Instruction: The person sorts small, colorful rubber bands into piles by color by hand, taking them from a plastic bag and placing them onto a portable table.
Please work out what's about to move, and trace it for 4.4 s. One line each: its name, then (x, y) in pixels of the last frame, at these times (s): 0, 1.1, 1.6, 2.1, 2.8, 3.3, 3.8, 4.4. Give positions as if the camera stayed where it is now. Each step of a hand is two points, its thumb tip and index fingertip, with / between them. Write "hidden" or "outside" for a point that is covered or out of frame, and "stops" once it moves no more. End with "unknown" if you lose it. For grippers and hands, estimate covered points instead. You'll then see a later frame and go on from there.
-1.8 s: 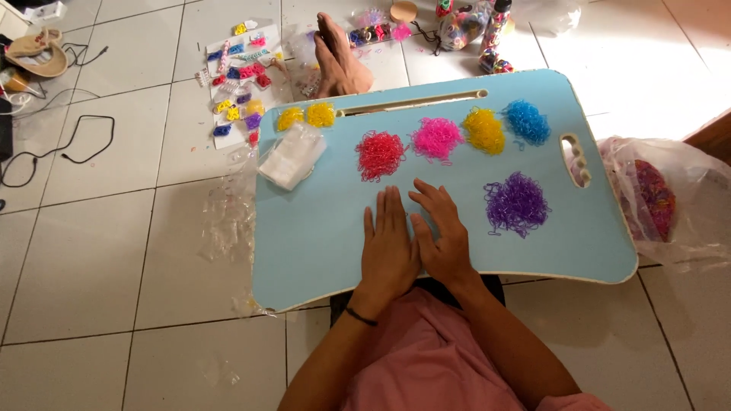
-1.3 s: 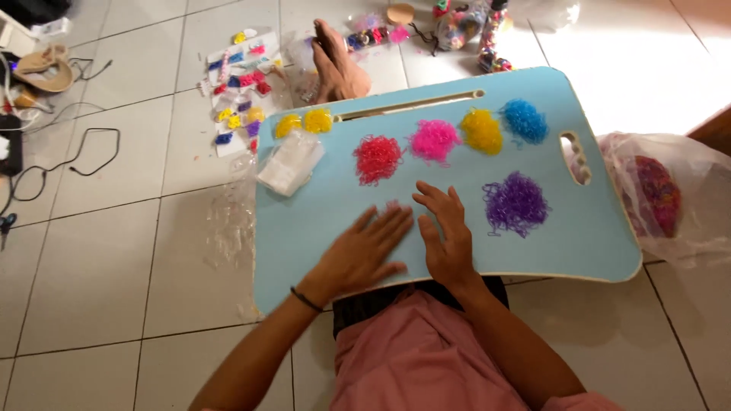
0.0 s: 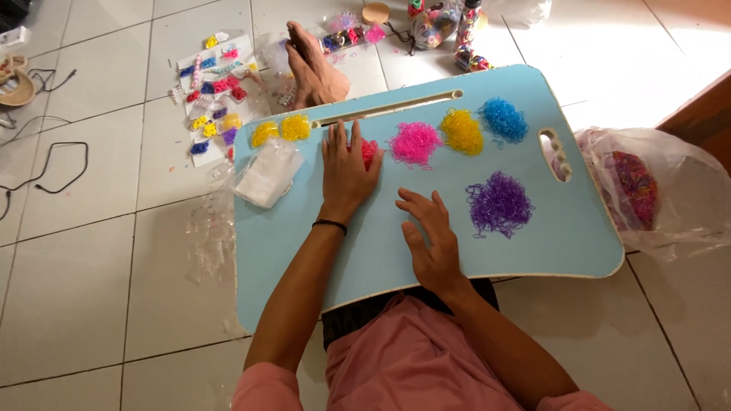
pile of purple rubber bands: (499, 204) (494, 208) (445, 221) (388, 233) (388, 232) (354, 238) (353, 240) (333, 226)
left hand: (383, 150)/(358, 123) (339, 134)/(341, 117) (342, 133)/(343, 115) (332, 134)/(335, 117) (321, 134)/(323, 116) (258, 137)/(251, 116) (282, 244)/(261, 224) (279, 247)/(259, 225)
right hand: (407, 222)/(396, 202) (482, 238)/(490, 175) (424, 232)/(417, 201) (376, 244)/(367, 221) (381, 277)/(383, 198) (346, 248)/(337, 219) (343, 249)/(336, 226) (294, 200)/(293, 181)

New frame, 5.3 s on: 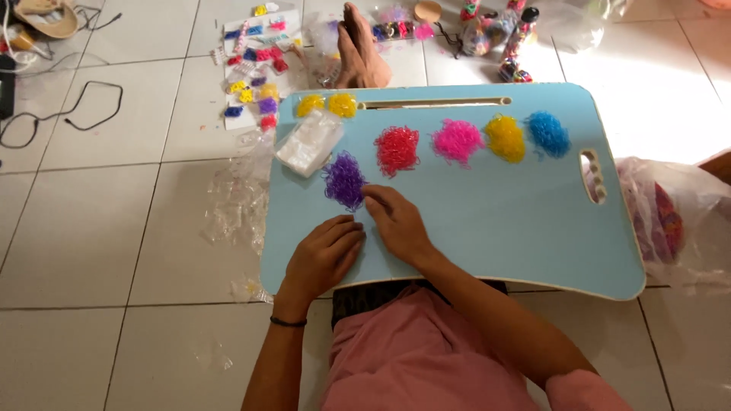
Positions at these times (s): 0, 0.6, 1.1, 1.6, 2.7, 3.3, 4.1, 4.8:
pile of pink rubber bands: (457, 140) (457, 140) (457, 140) (457, 140) (471, 134) (472, 138) (467, 129) (469, 130)
left hand: (363, 244)/(365, 234) (353, 221)/(360, 205) (378, 189)/(370, 155) (427, 140)/(395, 116) (478, 115)/(466, 107) (488, 133)/(481, 127) (478, 134)/(480, 127) (478, 135)/(481, 127)
right hand: (368, 196)/(362, 187) (429, 208)/(423, 207) (426, 212)/(419, 212) (430, 209)/(422, 212) (459, 197)/(447, 204) (460, 197)/(451, 209) (552, 129)/(553, 119) (536, 130)/(531, 110)

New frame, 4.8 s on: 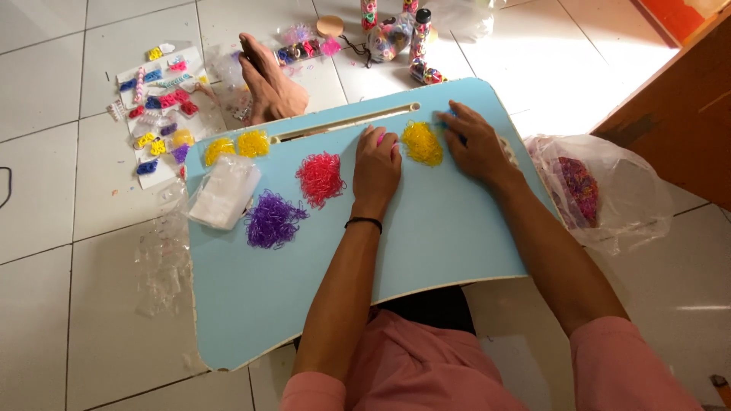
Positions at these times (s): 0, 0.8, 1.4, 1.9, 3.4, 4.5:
right hand: (447, 131)/(437, 113) (449, 127)/(442, 117) (457, 135)/(440, 131) (458, 138)/(442, 131) (450, 125)/(454, 108) (440, 125)/(451, 101)

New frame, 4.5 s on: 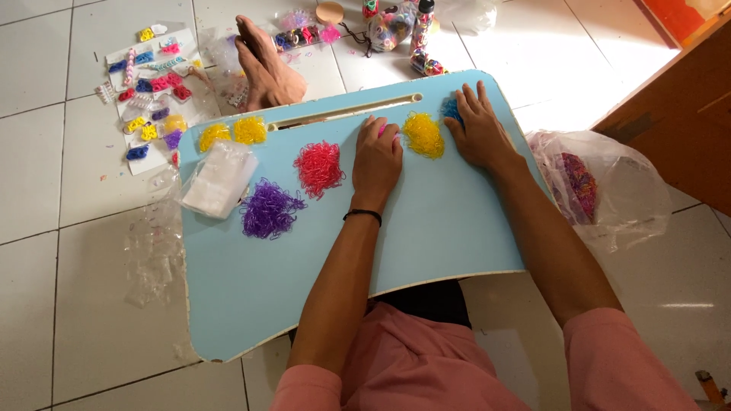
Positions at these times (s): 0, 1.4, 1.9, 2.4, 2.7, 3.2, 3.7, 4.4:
pile of blue rubber bands: (455, 108) (460, 94) (461, 95) (465, 94) (468, 95) (463, 89) (469, 92) (477, 92)
right hand: (444, 117)/(456, 93) (447, 92)/(442, 79) (447, 91)/(445, 79) (448, 89)/(447, 81) (451, 99)/(455, 75) (447, 86)/(449, 75) (475, 66)/(474, 62) (403, 132)/(403, 110)

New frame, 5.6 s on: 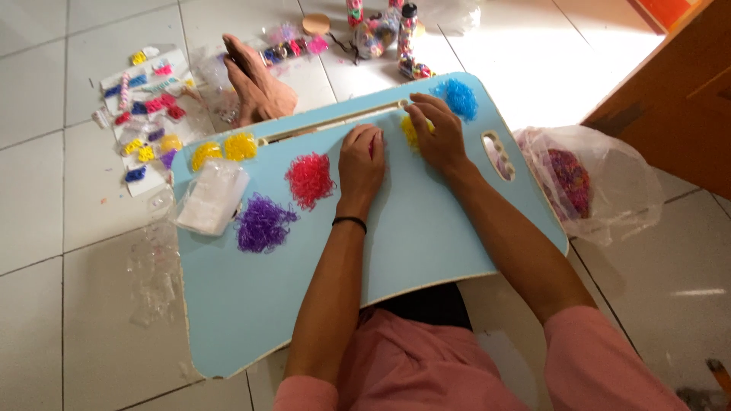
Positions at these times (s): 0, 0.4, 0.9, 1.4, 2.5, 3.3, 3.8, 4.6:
pile of red rubber bands: (310, 179) (310, 179) (310, 179) (319, 165) hidden (325, 160) (325, 160) (325, 153)
left hand: (378, 134)/(380, 130) (401, 148)/(391, 136) (406, 148)/(395, 135) (341, 144)/(324, 131) (340, 142)/(335, 130) (385, 142)/(368, 131) (400, 128)/(377, 118) (365, 171)/(361, 167)
right hand: (411, 108)/(405, 110) (443, 96)/(425, 98) (450, 91)/(432, 96) (445, 94)/(429, 96) (434, 98)/(422, 99) stops

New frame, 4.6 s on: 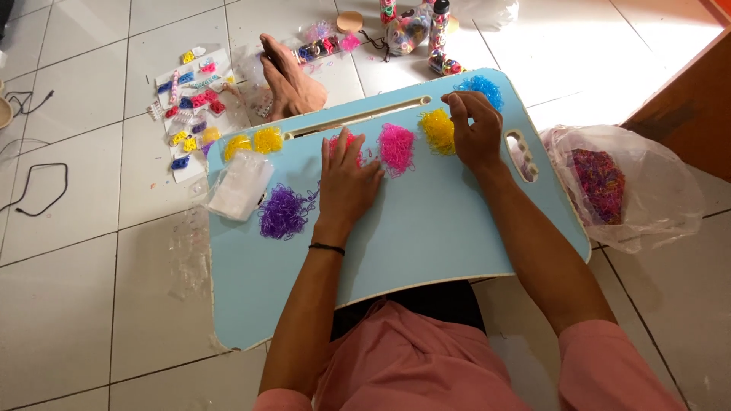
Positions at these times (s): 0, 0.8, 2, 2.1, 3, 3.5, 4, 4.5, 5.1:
pile of purple rubber bands: (284, 212) (286, 210) (304, 187) (304, 186) (299, 174) (296, 167) (294, 172) (292, 178) (292, 178)
left hand: (381, 169)/(378, 164) (262, 223)/(252, 210) (323, 176)/(291, 166) (322, 175)/(292, 164) (306, 158)/(300, 151) (302, 153)/(301, 152) (313, 148)/(302, 164) (354, 176)/(335, 156) (422, 198)/(399, 178)

